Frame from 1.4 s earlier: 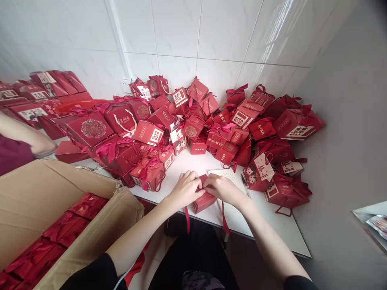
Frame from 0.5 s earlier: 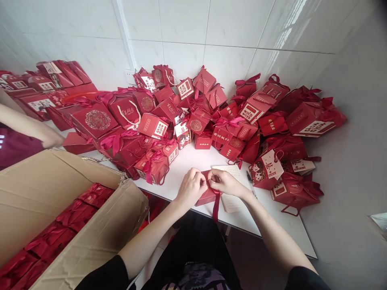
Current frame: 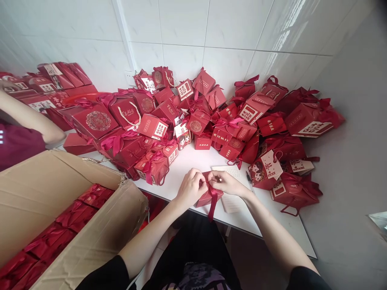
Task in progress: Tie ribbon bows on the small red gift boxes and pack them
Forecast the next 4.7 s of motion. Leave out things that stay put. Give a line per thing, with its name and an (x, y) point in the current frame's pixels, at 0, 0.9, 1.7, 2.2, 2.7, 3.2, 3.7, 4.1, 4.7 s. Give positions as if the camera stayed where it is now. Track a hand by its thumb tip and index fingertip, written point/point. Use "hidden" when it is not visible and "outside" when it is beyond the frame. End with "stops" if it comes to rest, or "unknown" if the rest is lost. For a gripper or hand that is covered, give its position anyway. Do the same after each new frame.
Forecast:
small red gift box: (206, 192) (207, 192) (202, 191) (200, 187) (199, 185) stops
red satin ribbon: (213, 191) (208, 188) (201, 184) (204, 173) (210, 175) (207, 176) (210, 178) (208, 177) (209, 175)
left hand: (203, 182)/(204, 183) (204, 184)/(203, 182) (194, 173)/(196, 174) (189, 172)/(194, 171) (169, 159)/(175, 169) (162, 158)/(164, 168) (176, 167)/(175, 171) (157, 157)/(154, 171) (167, 179)/(169, 170)
right hand: (212, 184)/(211, 185) (207, 184)/(208, 185) (202, 183)/(206, 184) (217, 176)/(219, 179) (252, 168)/(247, 171) (245, 166)/(247, 173) (265, 176)/(266, 180) (257, 174)/(257, 177) (258, 171)/(259, 174)

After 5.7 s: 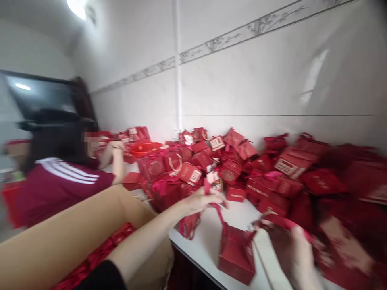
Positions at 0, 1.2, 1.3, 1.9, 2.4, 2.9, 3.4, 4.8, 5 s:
red satin ribbon: (248, 233) (250, 189) (245, 190) (246, 191) (243, 191) (242, 194) (239, 194) (244, 193) (244, 203)
left hand: (226, 202)/(226, 207) (240, 197)/(241, 196) (242, 198)/(241, 195) (243, 195)/(240, 193) (242, 191)/(233, 191) (241, 190)/(239, 187) (240, 186)/(239, 190) (234, 195)/(236, 194) (224, 195)/(223, 195)

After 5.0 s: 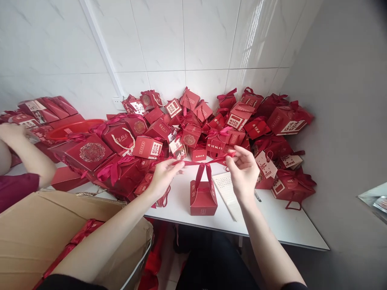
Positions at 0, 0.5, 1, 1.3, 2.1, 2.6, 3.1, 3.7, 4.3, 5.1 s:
small red gift box: (203, 198) (203, 197) (203, 199) (203, 199) (204, 198) (205, 199) (204, 199) (202, 200) (198, 204) (195, 206)
red satin ribbon: (204, 164) (204, 187) (204, 192) (204, 192) (204, 192) (204, 193) (200, 191) (198, 190) (196, 191) (192, 192)
left hand: (185, 162)/(185, 163) (167, 186)/(166, 188) (172, 189)/(174, 184) (199, 198)/(187, 205) (194, 200)/(184, 205) (191, 197)/(183, 201) (192, 195)/(192, 192) (190, 193)/(192, 194) (194, 189)/(195, 190) (191, 185)/(191, 186)
right hand: (227, 156)/(233, 148) (259, 183)/(262, 175) (242, 189)/(241, 186) (211, 185)/(214, 189) (215, 189)/(221, 195) (217, 192)/(223, 198) (205, 186)/(204, 190) (204, 189)/(204, 186) (196, 192)/(194, 193) (193, 194)/(198, 194)

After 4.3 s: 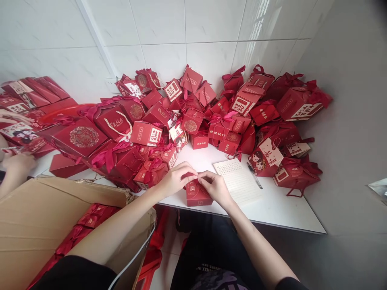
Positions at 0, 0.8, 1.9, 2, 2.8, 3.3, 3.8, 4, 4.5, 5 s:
red satin ribbon: (197, 178) (193, 180) (196, 182) (197, 182) (196, 181) (196, 181) (196, 182) (198, 183) (195, 185) (197, 190)
left hand: (196, 176)/(197, 178) (192, 173)/(192, 174) (196, 178)/(198, 186) (196, 179)/(198, 186) (193, 178)/(197, 184) (194, 181)/(194, 188) (191, 177)/(189, 185) (185, 176)/(182, 186) (184, 188)/(184, 191) (188, 198)/(186, 204)
right hand: (197, 179)/(195, 180) (194, 182)/(199, 182) (201, 179)/(199, 181) (201, 178)/(199, 181) (202, 185)/(199, 186) (198, 184)/(197, 181) (204, 184)/(202, 184) (210, 184)/(206, 185) (213, 186)/(216, 194) (206, 187)/(214, 197)

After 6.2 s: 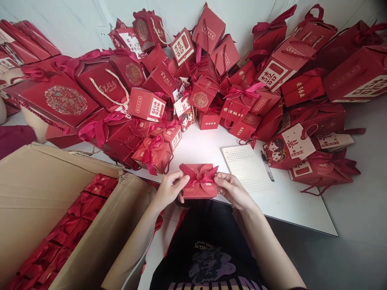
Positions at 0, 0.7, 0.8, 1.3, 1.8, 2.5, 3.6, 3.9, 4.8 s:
small red gift box: (199, 180) (202, 179) (201, 178) (203, 175) (206, 170) (211, 179) stops
red satin ribbon: (199, 178) (202, 176) (201, 174) (202, 169) (205, 167) (210, 175) (206, 175) stops
left hand: (189, 177)/(180, 188) (191, 183)/(188, 174) (190, 176)/(191, 169) (185, 155)/(187, 156) (190, 172)/(196, 172) (207, 168)/(209, 167) (203, 174)/(205, 175) stops
right hand: (215, 178)/(220, 186) (225, 170)/(224, 180) (222, 174)/(224, 184) (217, 193)/(217, 204) (206, 190)/(200, 188) (213, 196)/(209, 196) (194, 211)/(191, 213) (226, 172)/(223, 174) (224, 195)/(232, 207)

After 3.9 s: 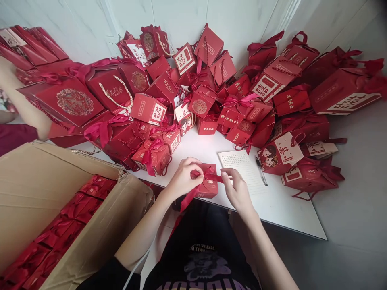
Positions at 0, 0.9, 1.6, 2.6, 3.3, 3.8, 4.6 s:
left hand: (201, 176)/(203, 177) (201, 176)/(203, 177) (194, 166)/(190, 172) (191, 167)/(189, 175) (193, 167)/(192, 167) (202, 175)/(203, 176) (203, 176)/(205, 177)
right hand: (222, 175)/(219, 177) (220, 196)/(226, 209) (208, 164)/(215, 175) (217, 171)/(221, 179) (203, 197)/(197, 195) (197, 201)/(193, 202) (213, 206)/(211, 196)

